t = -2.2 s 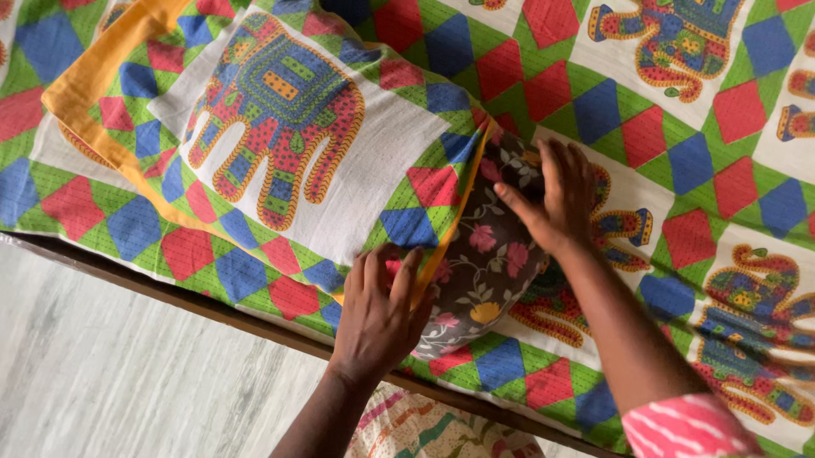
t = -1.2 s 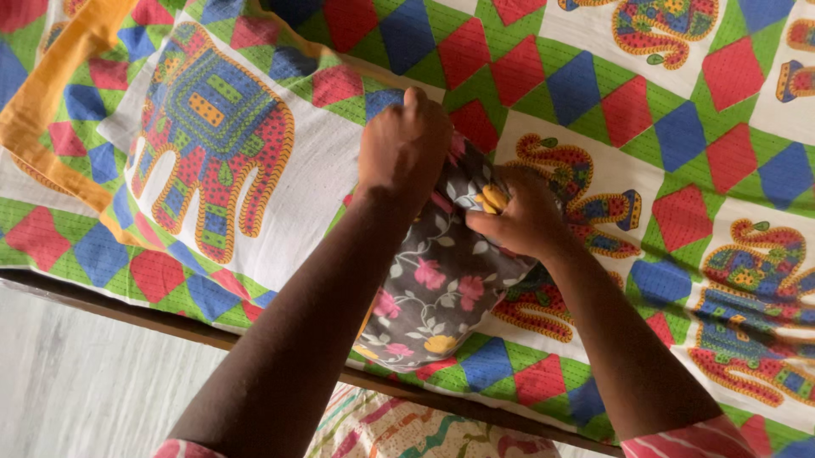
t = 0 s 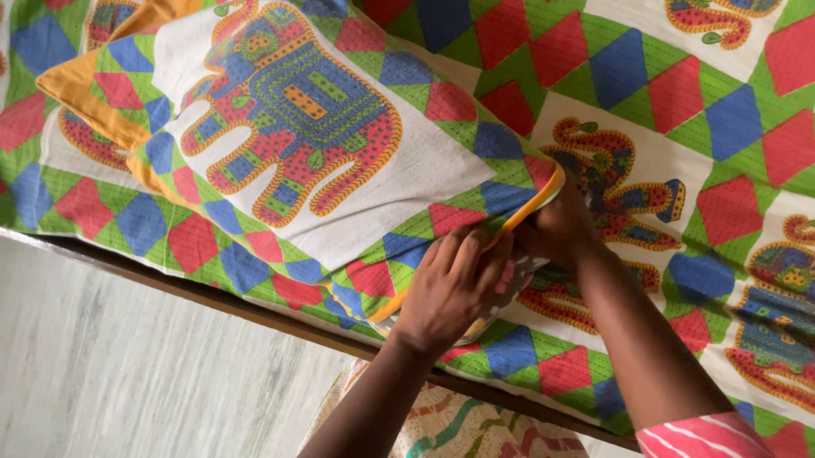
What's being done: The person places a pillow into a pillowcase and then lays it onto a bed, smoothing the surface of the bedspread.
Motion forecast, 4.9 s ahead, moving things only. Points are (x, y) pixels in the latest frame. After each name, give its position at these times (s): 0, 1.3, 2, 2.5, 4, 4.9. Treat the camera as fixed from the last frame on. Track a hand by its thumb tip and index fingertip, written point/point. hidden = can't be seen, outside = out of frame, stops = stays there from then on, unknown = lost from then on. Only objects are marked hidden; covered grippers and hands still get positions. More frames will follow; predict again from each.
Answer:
dark floral pillow: (509, 280) (497, 257) (506, 221) (530, 216) hidden (520, 248)
elephant-print pillowcase: (306, 134) (340, 148) (332, 145) (281, 135) (321, 158) (321, 147)
left hand: (495, 277)/(506, 227) (360, 326)/(357, 319) (389, 352)/(377, 345) (429, 289)/(408, 254) (591, 239)/(590, 241) (377, 335)/(333, 314)
right hand: (497, 214)/(502, 179) (387, 324)/(402, 285) (395, 311)/(410, 270) (540, 196)/(596, 169) (467, 209)/(490, 183) (523, 212)/(536, 172)

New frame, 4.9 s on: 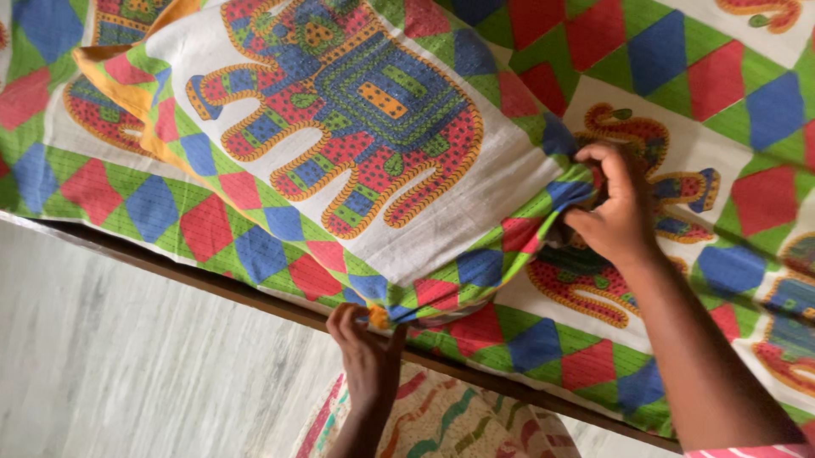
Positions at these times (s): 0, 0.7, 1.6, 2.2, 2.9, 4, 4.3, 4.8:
dark floral pillow: (560, 235) (438, 336) outside (173, 278) hidden hidden hidden hidden
elephant-print pillowcase: (350, 127) (330, 145) hidden outside outside (159, 429) outside outside
left hand: (404, 326)/(359, 303) (315, 351)/(315, 337) unknown
right hand: (563, 198)/(581, 155) (575, 233)/(570, 219) unknown

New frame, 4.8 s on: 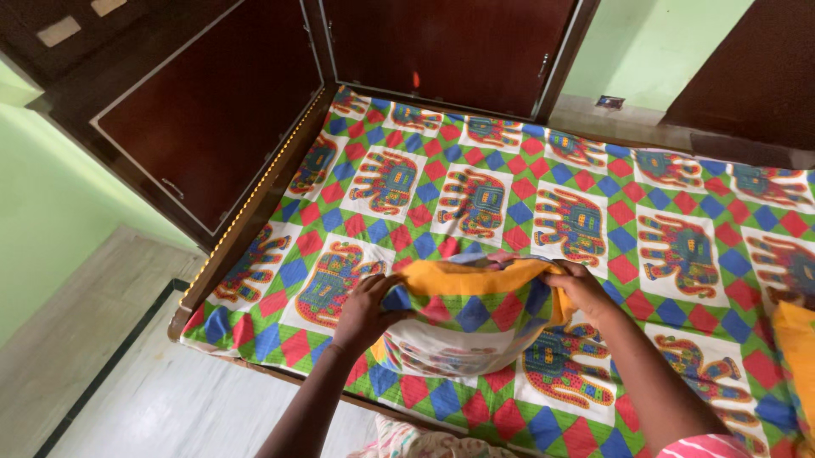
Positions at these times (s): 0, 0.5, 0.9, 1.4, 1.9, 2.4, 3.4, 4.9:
elephant-print pillowcase: (458, 321) (449, 329) (443, 326) (445, 331) (469, 338) (527, 316) (689, 364) (703, 332)
left hand: (410, 320)/(399, 275) (400, 293)/(398, 299) (391, 296)/(387, 305) (405, 291)/(405, 288) (421, 304)/(398, 265) (403, 283)/(397, 274) (490, 289)/(477, 257) (538, 225)/(520, 213)
right hand: (546, 277)/(537, 268) (483, 342)/(448, 252) (466, 340)/(455, 271) (465, 340)/(470, 283) (516, 337)/(510, 305) (621, 334)/(638, 309) outside outside

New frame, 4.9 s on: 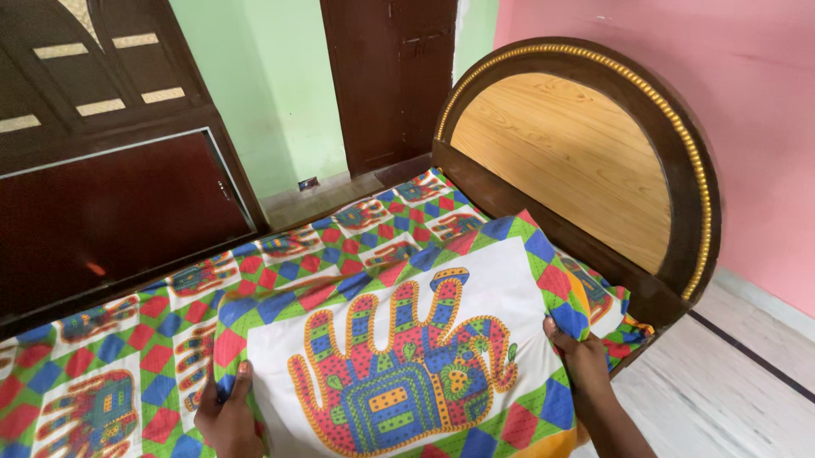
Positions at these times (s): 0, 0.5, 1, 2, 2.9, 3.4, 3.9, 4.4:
elephant-print pillowcase: (401, 363) (400, 368) (389, 356) (554, 294) (524, 270) (542, 261) (543, 243) (524, 240)
left hand: (244, 368)/(228, 364) (239, 362)/(236, 364) (229, 360)/(227, 365) (442, 295)/(436, 304) (437, 290)/(433, 299) (477, 287)/(463, 297) (469, 253)/(461, 265) (452, 228)/(440, 238)
right hand: (550, 322)/(548, 322) (546, 325)/(545, 325) (533, 320)/(533, 325) (648, 258)/(645, 263) (586, 228)/(579, 233) (579, 219)/(572, 225) (586, 216)/(579, 217) (579, 231)/(572, 238)

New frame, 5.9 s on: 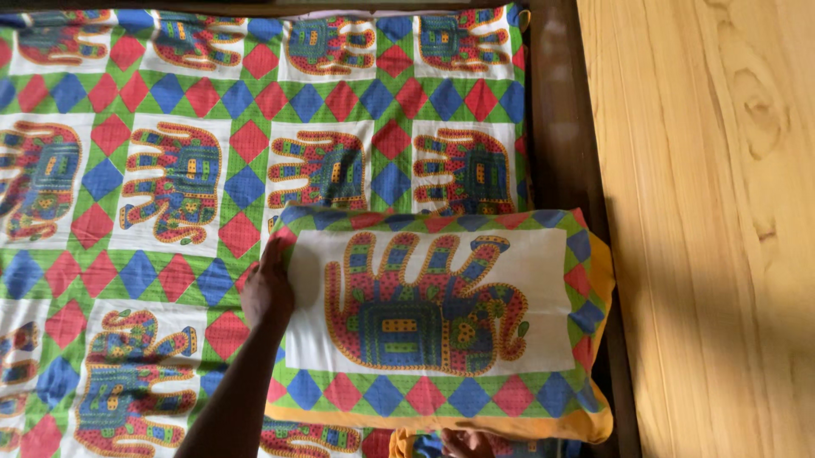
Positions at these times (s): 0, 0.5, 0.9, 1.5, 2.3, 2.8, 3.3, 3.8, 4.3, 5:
elephant-print pillowcase: (427, 318) (426, 302) (447, 271) (447, 268) (447, 263) (449, 274) (455, 276) (475, 240) (477, 129) (470, 155)
left hand: (281, 258)/(275, 238) (268, 312)/(271, 303) (325, 340)/(325, 338) (322, 334)/(324, 315) (371, 260)/(366, 280) (378, 263)/(367, 285) (390, 284)/(368, 292) (416, 229)/(390, 219) (411, 141)/(393, 137) (413, 182)/(391, 168)
right hand: (438, 413)/(445, 416) (502, 349)/(506, 338) (536, 239)/(545, 219) (549, 278)/(549, 268) (499, 296)/(509, 272) (506, 300)/(509, 283) (522, 313)/(525, 294) (549, 276)/(551, 263) (542, 155)/(547, 138) (524, 177)/(551, 147)

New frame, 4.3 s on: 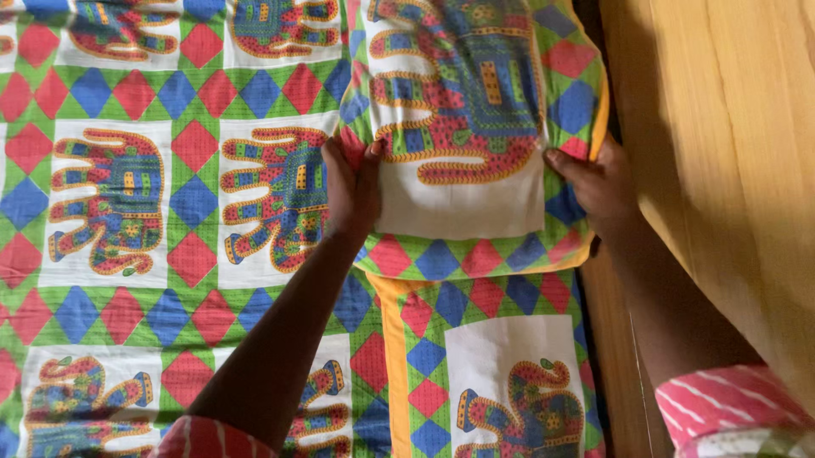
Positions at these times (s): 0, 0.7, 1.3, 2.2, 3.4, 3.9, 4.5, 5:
elephant-print pillowcase: (465, 114) (459, 144) (459, 132) (467, 161) (467, 161) (467, 161) hidden hidden
pillow in elephant-print cover: (497, 375) (497, 375) (497, 375) (497, 375) (497, 375) (497, 375) (515, 409) (508, 444)
left hand: (376, 145)/(354, 140) (390, 187)/(362, 172) (424, 268)/(417, 219) (378, 438)/(340, 390) outside outside outside outside
right hand: (550, 153)/(555, 129) (525, 174)/(557, 135) (465, 234)/(490, 192) (494, 425)/(521, 372) outside outside outside outside

